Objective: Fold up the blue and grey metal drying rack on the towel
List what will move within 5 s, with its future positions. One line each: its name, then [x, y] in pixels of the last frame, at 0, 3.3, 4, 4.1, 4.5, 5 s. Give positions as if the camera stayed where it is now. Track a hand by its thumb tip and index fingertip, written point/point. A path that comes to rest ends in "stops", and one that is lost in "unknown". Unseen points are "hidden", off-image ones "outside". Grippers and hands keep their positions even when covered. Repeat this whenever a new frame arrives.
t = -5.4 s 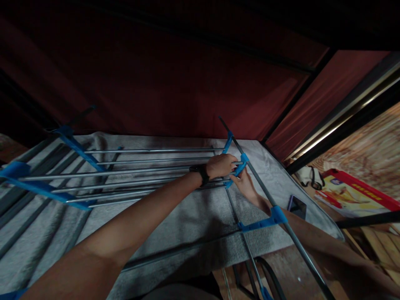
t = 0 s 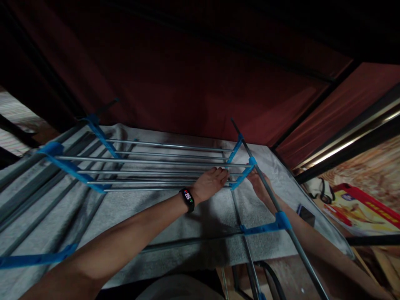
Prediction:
blue and grey metal drying rack: [169, 179] [179, 186] [178, 182] stops
left hand: [222, 181]/[229, 175] [142, 207]/[143, 200] [96, 196]/[83, 188] [97, 190]/[84, 179] [100, 188]/[99, 180] [101, 189]/[103, 182]
right hand: [248, 172]/[248, 169] [254, 148]/[251, 149] [147, 210]/[131, 206] [138, 201]/[125, 193] [107, 190]/[102, 184] [96, 189]/[95, 187]

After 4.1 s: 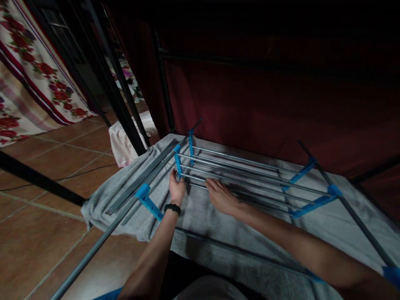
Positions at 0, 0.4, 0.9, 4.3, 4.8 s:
blue and grey metal drying rack: [238, 189] [236, 187] [237, 187] [228, 182] [233, 179]
left hand: [182, 179]/[176, 169] [183, 177]/[183, 172] [183, 178]/[184, 174] unknown
right hand: [212, 194]/[202, 185] [190, 180]/[186, 175] [183, 177]/[181, 176] [313, 208]/[332, 199] [319, 201]/[336, 191]

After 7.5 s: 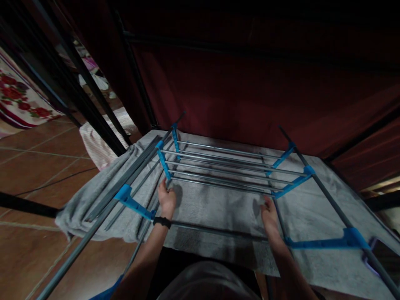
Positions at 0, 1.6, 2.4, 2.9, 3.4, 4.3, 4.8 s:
left hand: [172, 189]/[167, 178] [200, 209]/[203, 208] [193, 210]/[196, 197] [194, 213]/[196, 197] [192, 209]/[195, 194] [190, 199]/[192, 195] [200, 164]/[200, 160]
right hand: [261, 204]/[262, 198] [243, 156]/[237, 154] [212, 167]/[210, 172] unknown

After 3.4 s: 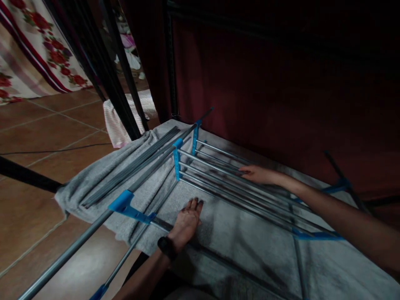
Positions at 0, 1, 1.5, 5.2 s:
left hand: [196, 221]/[203, 203] [197, 210]/[200, 205] [224, 181]/[224, 174] [241, 151]/[239, 150]
right hand: [242, 176]/[237, 175] [256, 160]/[250, 156] [254, 162]/[249, 160] [339, 184]/[330, 181]

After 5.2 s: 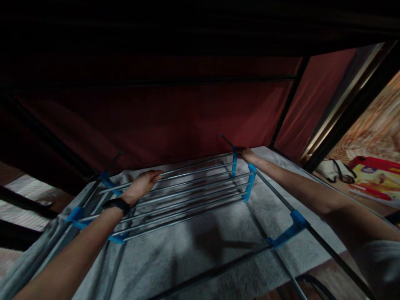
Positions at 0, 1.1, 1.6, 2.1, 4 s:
left hand: [162, 175]/[164, 173] [104, 173]/[111, 176] [110, 190]/[120, 171] [117, 189]/[119, 187] [112, 175]/[115, 174]
right hand: [236, 152]/[233, 153] [219, 159]/[213, 160] [219, 160]/[215, 160] [215, 163]/[211, 161] [113, 185]/[109, 187]

